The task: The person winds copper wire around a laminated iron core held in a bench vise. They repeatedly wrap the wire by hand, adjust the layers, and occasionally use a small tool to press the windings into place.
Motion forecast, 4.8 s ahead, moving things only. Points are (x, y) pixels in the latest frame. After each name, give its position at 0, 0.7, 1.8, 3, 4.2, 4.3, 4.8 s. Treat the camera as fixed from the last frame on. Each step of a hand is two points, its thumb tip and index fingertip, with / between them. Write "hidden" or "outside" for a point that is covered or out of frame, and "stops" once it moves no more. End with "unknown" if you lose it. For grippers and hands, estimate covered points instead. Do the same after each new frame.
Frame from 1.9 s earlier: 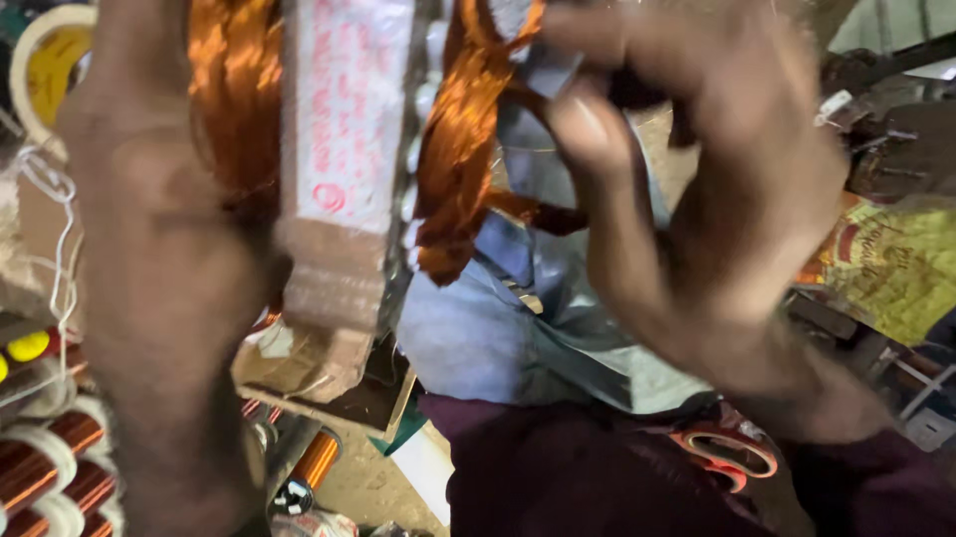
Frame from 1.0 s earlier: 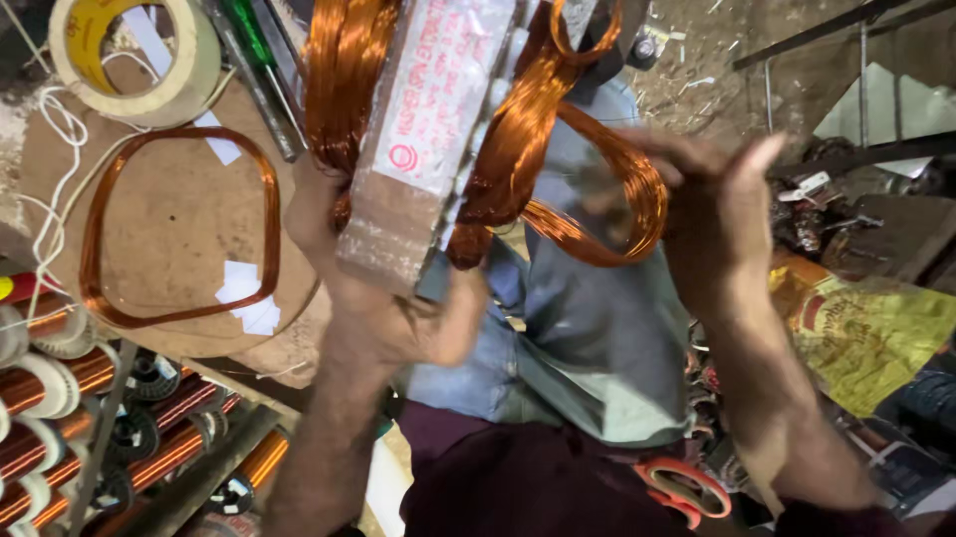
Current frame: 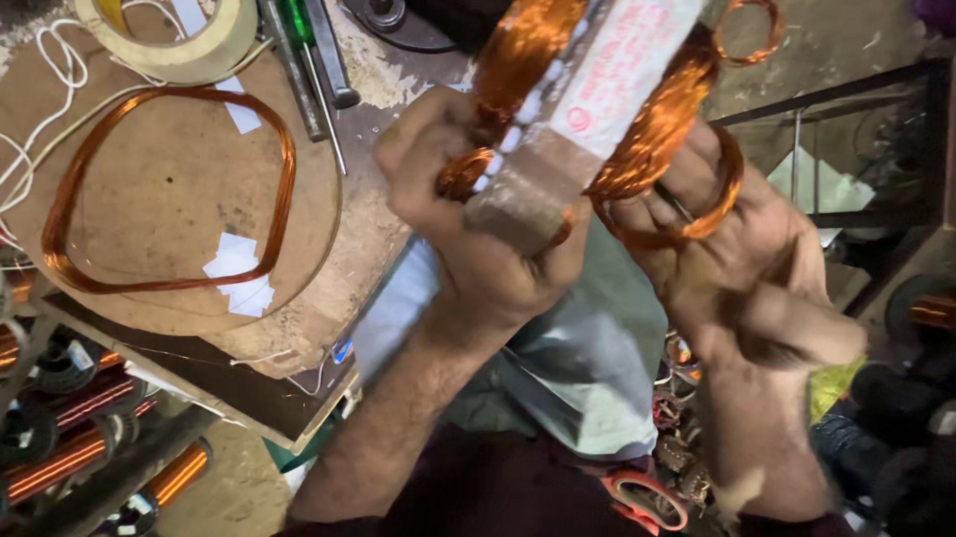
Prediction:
small white insulation paper piece: hidden hidden hidden hidden (280, 320) (317, 318) (404, 312)
left hand: (577, 192)/(443, 130) (527, 173)/(524, 152) (478, 194)/(533, 140) (445, 127)/(469, 124) (273, 355)/(219, 316) (323, 369)/(278, 316) (366, 317)/(362, 305)
right hand: (740, 237)/(707, 187) (663, 210)/(693, 186) (619, 217)/(626, 200) (601, 215)/(618, 184) (299, 311)/(291, 293) (349, 309)/(345, 290) (437, 312)/(422, 297)

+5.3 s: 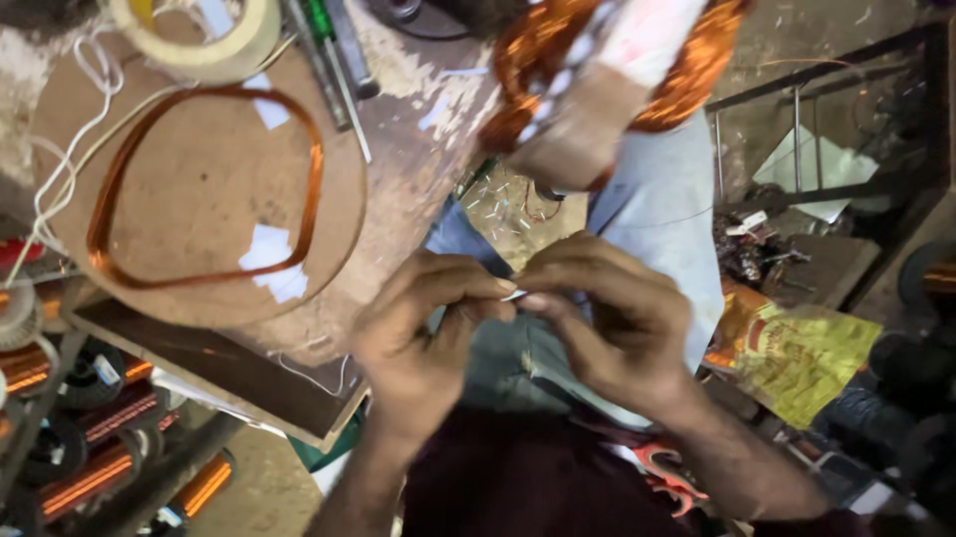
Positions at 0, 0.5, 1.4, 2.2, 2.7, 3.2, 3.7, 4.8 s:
left hand: (479, 287)/(493, 274) (559, 70)/outside (555, 47)/outside (565, 97)/(613, 56) (588, 109)/(607, 72) (561, 93)/(564, 59) (536, 99)/(531, 19) unknown
right hand: (540, 304)/(539, 287) (658, 194)/(672, 170) (703, 207)/(726, 172) (741, 154)/(772, 120) (695, 153)/(723, 100) (711, 128)/(739, 89) (712, 135)/(734, 97) (681, 99)/(702, 93)

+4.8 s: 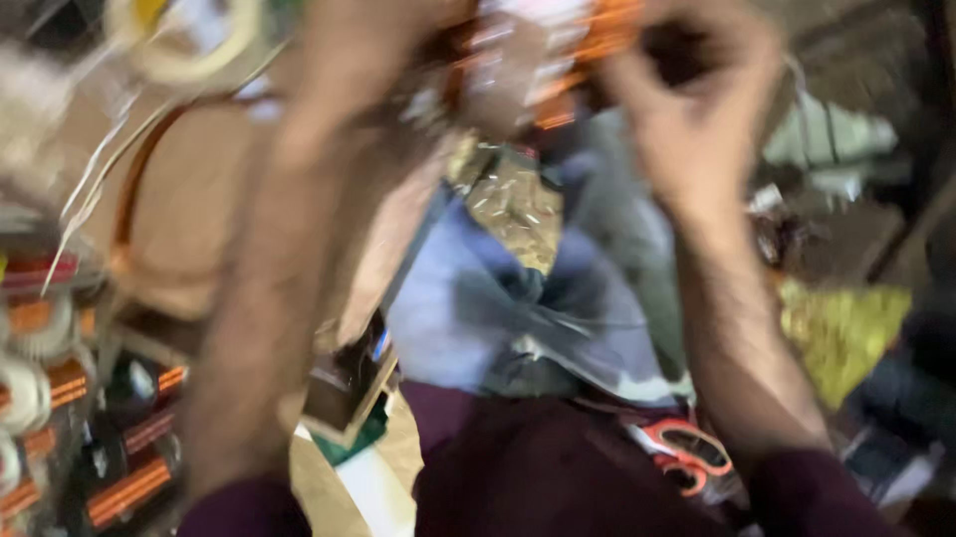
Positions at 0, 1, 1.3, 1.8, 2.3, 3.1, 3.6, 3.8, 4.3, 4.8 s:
iron stator core with copper windings: (530, 52) (530, 52) (530, 52) (530, 52) (530, 52) (530, 52) (572, 4) (578, 17) outside outside
small white insulation paper piece: hidden (382, 236) (479, 234) (535, 238) (641, 101) hidden hidden hidden hidden hidden
metal vise handle: hidden hidden hidden hidden hidden hidden hidden outside (744, 18) (738, 20)
right hand: (629, 31)/(649, 23) (398, 235)/(393, 217) (513, 228)/(515, 208) (559, 247)/(553, 222) (649, 125)/(659, 104) (635, 3)/outside (648, 64)/(608, 58) outside (712, 54)/outside (612, 69)/(722, 2)

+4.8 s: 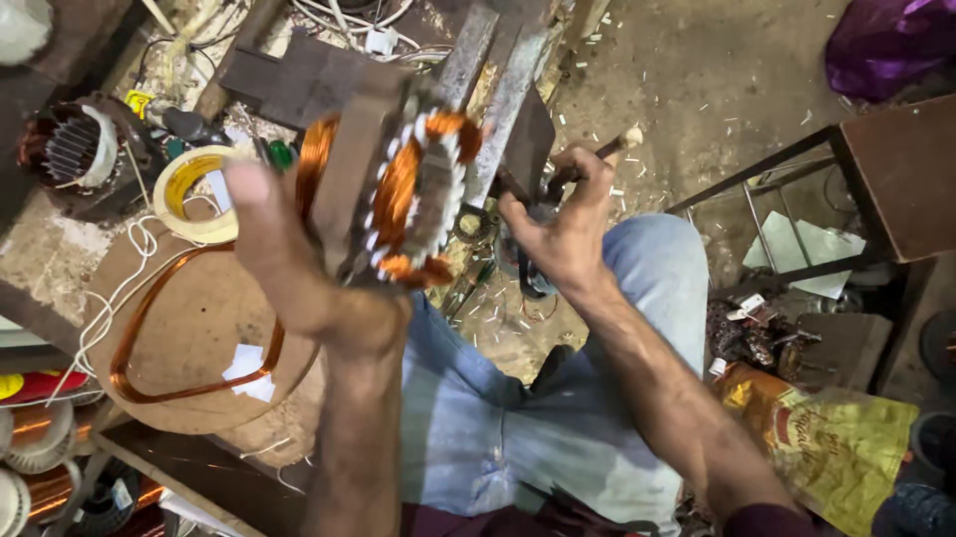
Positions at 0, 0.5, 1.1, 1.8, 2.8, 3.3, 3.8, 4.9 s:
iron stator core with copper windings: (381, 179) (397, 189) (418, 180) (491, 143) (452, 127) stops
metal vise handle: (595, 158) (576, 151) (584, 115) hidden hidden hidden hidden hidden
left hand: (288, 174)/(356, 136) (308, 200)/(350, 268) (328, 168)/(357, 232) (416, 127)/(425, 164) (390, 195)/(328, 47) (405, 210)/(295, 120) (430, 224)/(287, 169) (392, 232)/(306, 178)
right hand: (511, 196)/(574, 149) (591, 105)/(595, 65) outside (563, 48)/(566, 63) (521, 238)/(526, 191) (514, 200)/(511, 186) (474, 212)/(480, 191) (472, 238)/(495, 208)

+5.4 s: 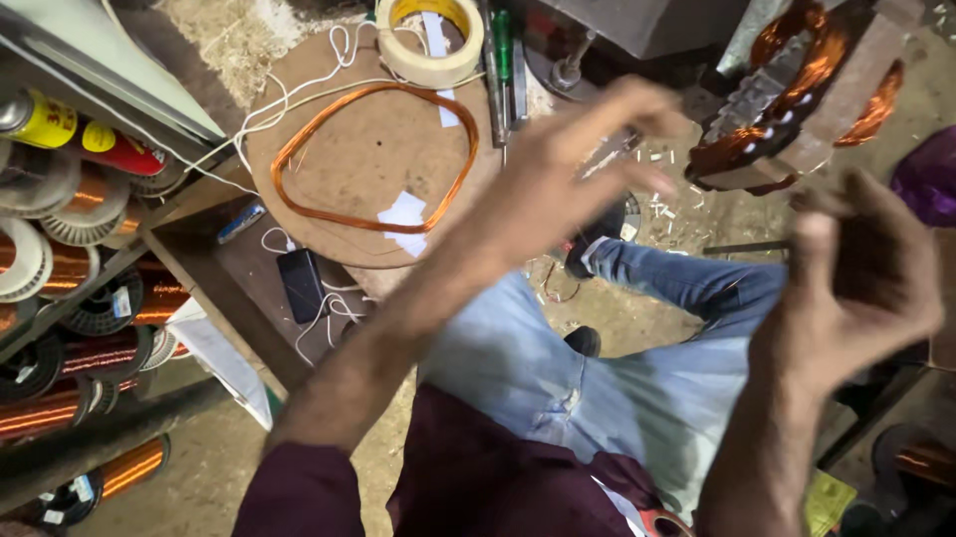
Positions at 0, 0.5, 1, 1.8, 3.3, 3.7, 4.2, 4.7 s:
large copper wire coil: (376, 157) (383, 161) (384, 171) (793, 461) (835, 347) (761, 367) (764, 358) (738, 324)
left hand: (639, 164)/(644, 111) (351, 98)/(332, 89) (298, 122)/(298, 126) (752, 285)/(685, 289) (703, 311)/(722, 347) (673, 327)/(665, 359) (706, 344)/(695, 384) (664, 297)/(666, 334)
right hand: (800, 215)/(830, 202) (642, 291)/(645, 278) (522, 220)/(578, 126) outside (672, 460)/(659, 450) (860, 431)/(876, 411) (853, 361)/(876, 351) outside

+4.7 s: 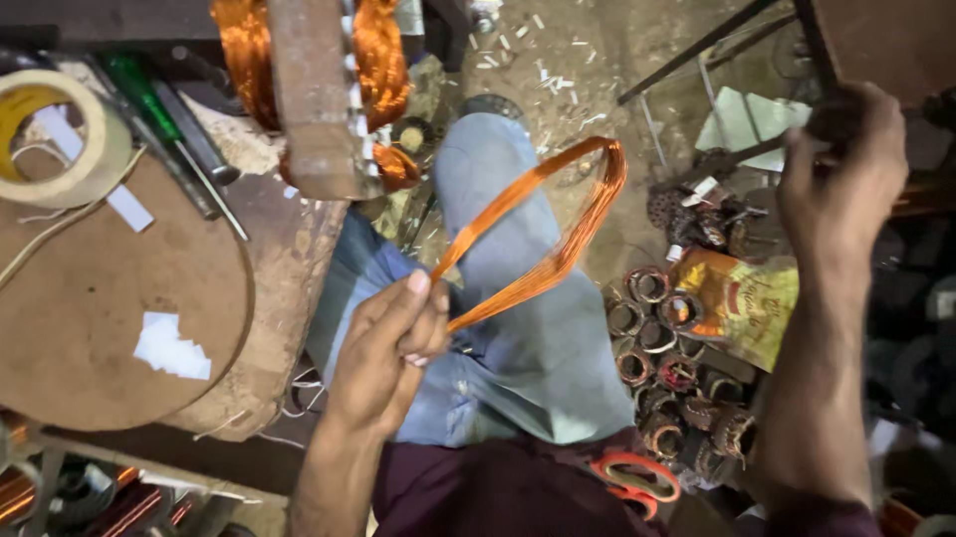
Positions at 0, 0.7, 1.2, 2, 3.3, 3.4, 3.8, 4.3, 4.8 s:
large copper wire coil: (526, 236) (508, 155) (475, 30) (467, 69) (424, 143) (421, 144) (421, 138) (465, 130) (466, 139)
left hand: (415, 278)/(448, 306) (295, 239)/(311, 208) (217, 171)/(207, 122) (279, 158)/(266, 132) (253, 130)/(215, 96) (254, 126)/(215, 96) (256, 125)/(222, 96) (254, 120)/(232, 107) (241, 84)/(217, 67)
right hand: (808, 134)/(820, 110) (455, 221)/(466, 150) (404, 133)/(399, 40) (393, 36)/outside (403, 109)/(395, 76) (407, 113)/(399, 77) (418, 87)/(390, 66) (430, 210)/(430, 192) (468, 222)/(464, 221)

